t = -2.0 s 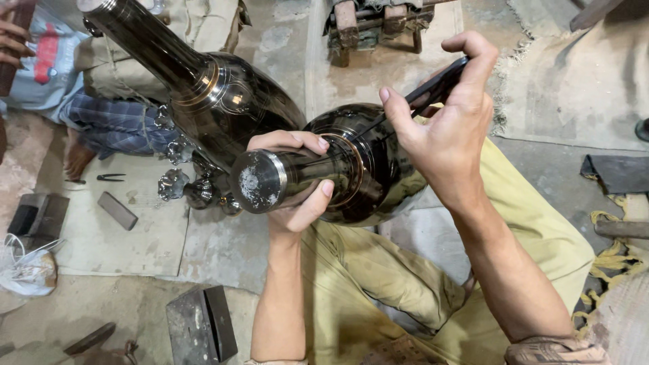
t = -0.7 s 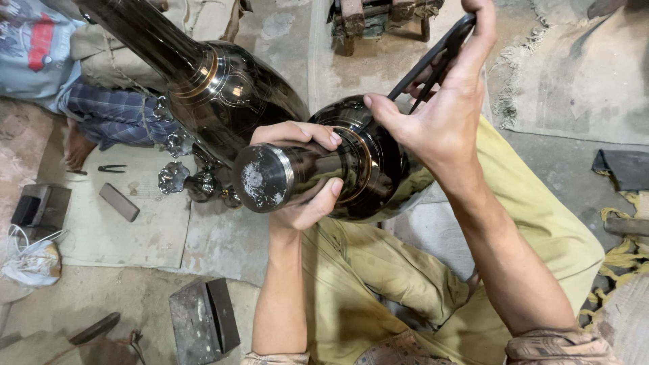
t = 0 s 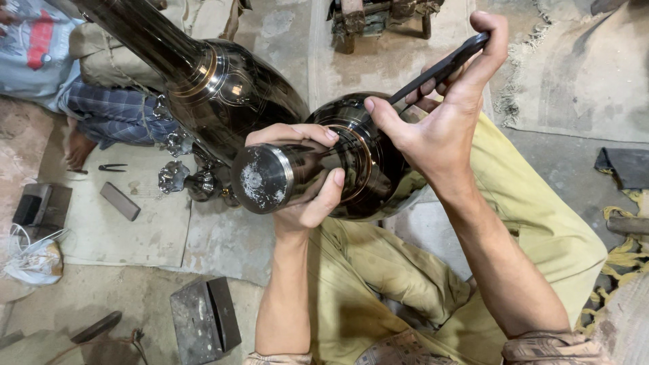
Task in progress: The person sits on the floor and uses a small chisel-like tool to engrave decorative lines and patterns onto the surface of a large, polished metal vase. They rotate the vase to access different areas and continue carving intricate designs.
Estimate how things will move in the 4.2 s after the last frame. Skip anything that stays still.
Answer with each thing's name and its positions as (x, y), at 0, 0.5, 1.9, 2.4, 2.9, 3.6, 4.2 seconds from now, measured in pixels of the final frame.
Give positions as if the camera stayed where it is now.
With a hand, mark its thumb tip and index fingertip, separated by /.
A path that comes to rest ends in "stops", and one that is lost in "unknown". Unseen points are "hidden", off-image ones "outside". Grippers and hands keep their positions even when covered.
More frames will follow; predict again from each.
dark polished metal vase with copper ring: (350, 160) (346, 161) (335, 169) (335, 168) (341, 191) (338, 200) (332, 200)
large black metal divider compass: (434, 75) (439, 82) (429, 106) (430, 114) (437, 129) (415, 130) (415, 142)
left hand: (341, 170)/(296, 138) (337, 161)/(285, 136) (322, 185)/(275, 151) (324, 187)/(270, 157) (321, 225)/(280, 194) (315, 221)/(268, 191) (302, 213)/(254, 197)
right hand: (375, 101)/(476, 31) (379, 106)/(479, 43) (368, 123)/(462, 72) (368, 125)/(464, 80) (370, 148)/(464, 97) (356, 149)/(443, 90) (354, 157)/(438, 106)

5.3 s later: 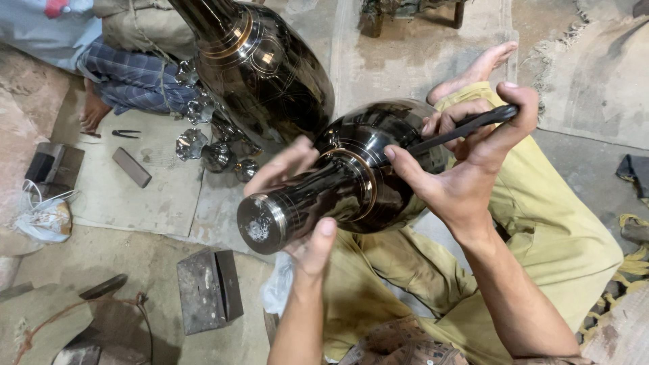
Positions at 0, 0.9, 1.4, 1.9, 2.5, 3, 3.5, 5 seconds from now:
large black metal divider compass: (456, 133) (456, 140) (453, 133) (459, 146) (465, 148) (461, 150) (466, 155) (460, 161)
left hand: (331, 206)/(274, 167) (330, 207)/(277, 187) (332, 218)/(277, 180) (325, 200)/(269, 185) (327, 209)/(273, 185) (331, 222)/(271, 182) (331, 211)/(273, 193) (333, 216)/(275, 183)
right hand: (390, 142)/(497, 96) (391, 150)/(496, 109) (386, 146)/(489, 100) (395, 154)/(496, 114) (398, 155)/(505, 120) (396, 157)/(501, 121) (397, 160)/(504, 127) (394, 165)/(498, 136)

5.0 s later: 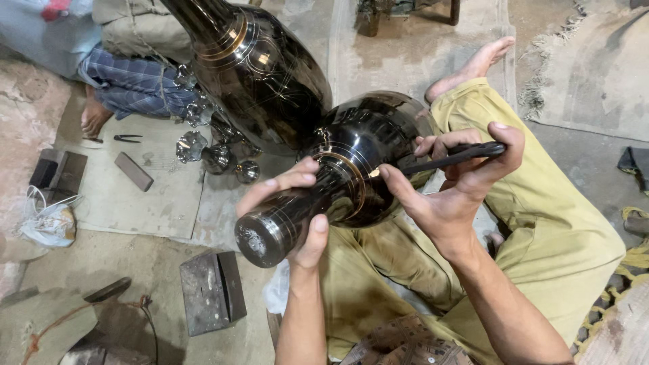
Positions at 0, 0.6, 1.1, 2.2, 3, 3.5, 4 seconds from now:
dark polished metal vase with copper ring: (357, 167) (355, 167) (355, 166) (365, 187) (357, 198) (360, 197) (353, 193)
large black metal divider compass: (451, 159) (450, 156) (448, 148) (458, 167) (444, 162) (448, 166) (443, 173)
left hand: (326, 216)/(269, 184) (322, 212)/(266, 189) (329, 229)/(272, 182) (313, 238)/(271, 210) (313, 233)/(270, 209) (316, 244)/(263, 212) (308, 230)/(257, 215)
right hand: (388, 165)/(487, 134) (387, 160)/(485, 129) (383, 158)/(482, 119) (390, 176)/(492, 140) (382, 169)/(474, 135) (385, 173)/(479, 142) (382, 177)/(474, 146)

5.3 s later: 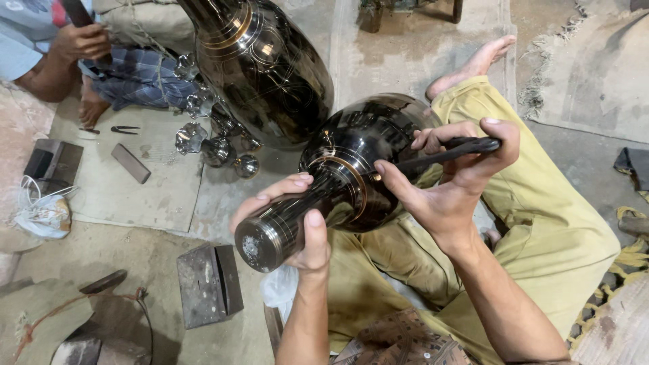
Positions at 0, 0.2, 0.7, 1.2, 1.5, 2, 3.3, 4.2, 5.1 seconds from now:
dark polished metal vase with copper ring: (355, 171) (354, 170) (352, 168) (351, 169) (352, 169) (359, 167) (381, 195) (402, 230) (425, 243)
large black metal divider compass: (446, 155) (444, 155) (446, 160) (445, 156) (443, 158) (442, 161) (602, 243) (621, 320) (611, 312)
left hand: (314, 212)/(258, 198) (318, 219)/(256, 192) (312, 211)/(258, 197) (317, 218)/(262, 195) (316, 215)/(261, 199) (307, 215)/(257, 205) (337, 286)/(288, 277) outside/(363, 347) outside
right hand: (383, 161)/(477, 130) (382, 163)/(476, 129) (383, 164)/(475, 133) (381, 164)/(474, 132) (380, 166)/(471, 132) (376, 170)/(470, 132) (549, 254)/(619, 224) (598, 337)/(618, 311) (570, 349)/(580, 341)

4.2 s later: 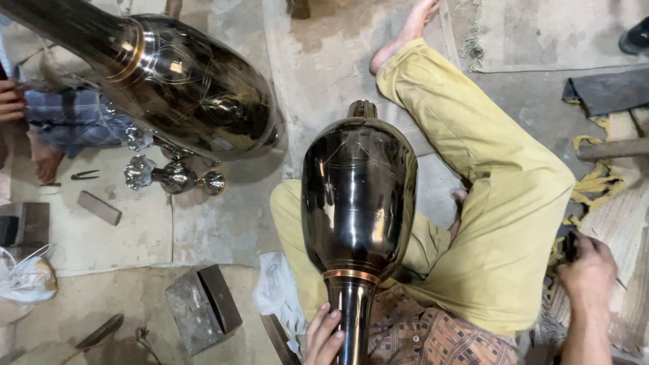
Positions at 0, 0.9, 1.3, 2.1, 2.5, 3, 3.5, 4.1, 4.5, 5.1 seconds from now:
dark polished metal vase with copper ring: (358, 208) (382, 216) (387, 225) (389, 225) (388, 231) (388, 234) (388, 236) (393, 244) stops
large black metal divider compass: (572, 246) (552, 253) stops
small engraving chisel: hidden hidden hidden hidden hidden (529, 227) (457, 210) (434, 193) stops
dark wooden striking stick: hidden hidden hidden (556, 306) (551, 295) (548, 296) stops
left hand: (349, 345)/(338, 331) (397, 360)/(405, 343) (383, 330)/(370, 309) (401, 337)/(410, 323) (395, 328)/(404, 314) (400, 332)/(418, 327) (406, 349)/(437, 354) outside outside outside/(444, 363)
right hand: (564, 261)/(578, 233) (539, 279)/(548, 269) (546, 277)/(564, 263) (523, 284)/(531, 270) (521, 276)/(530, 272) (520, 234)/(557, 198) (432, 214)/(440, 193) (402, 203)/(405, 187) (401, 204)/(405, 197) (401, 204)/(406, 200)

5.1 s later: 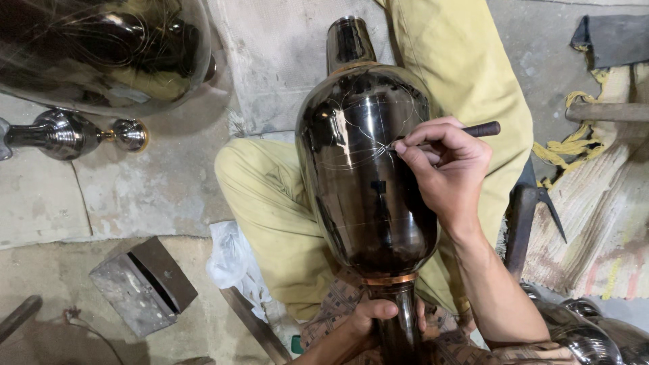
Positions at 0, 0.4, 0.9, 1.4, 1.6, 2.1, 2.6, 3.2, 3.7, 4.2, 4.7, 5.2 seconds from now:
small engraving chisel: (447, 137) (446, 136) (448, 137) (449, 139) (448, 141) (449, 149) (450, 155) (451, 163) (448, 171) (448, 175) (449, 181) (449, 185)
left hand: (392, 308)/(417, 299) (393, 307)/(417, 300) (394, 308)/(418, 302) (394, 305)/(420, 305) (393, 304)/(419, 304) (391, 304)/(419, 305) (391, 302)/(420, 305) (391, 300)/(418, 298) (388, 296)/(416, 297) (388, 293)/(416, 292) (387, 289)/(416, 293) (389, 287)/(414, 280)
right hand: (402, 144)/(409, 140) (401, 142)/(410, 140) (403, 144)/(412, 142) (403, 148)/(412, 147) (402, 151)/(411, 151) (404, 159)/(412, 160) (405, 160)/(413, 163) (405, 172)/(413, 174) (404, 179)/(414, 181) (405, 184)/(414, 188) (407, 190)/(417, 196) (412, 194)/(421, 198)

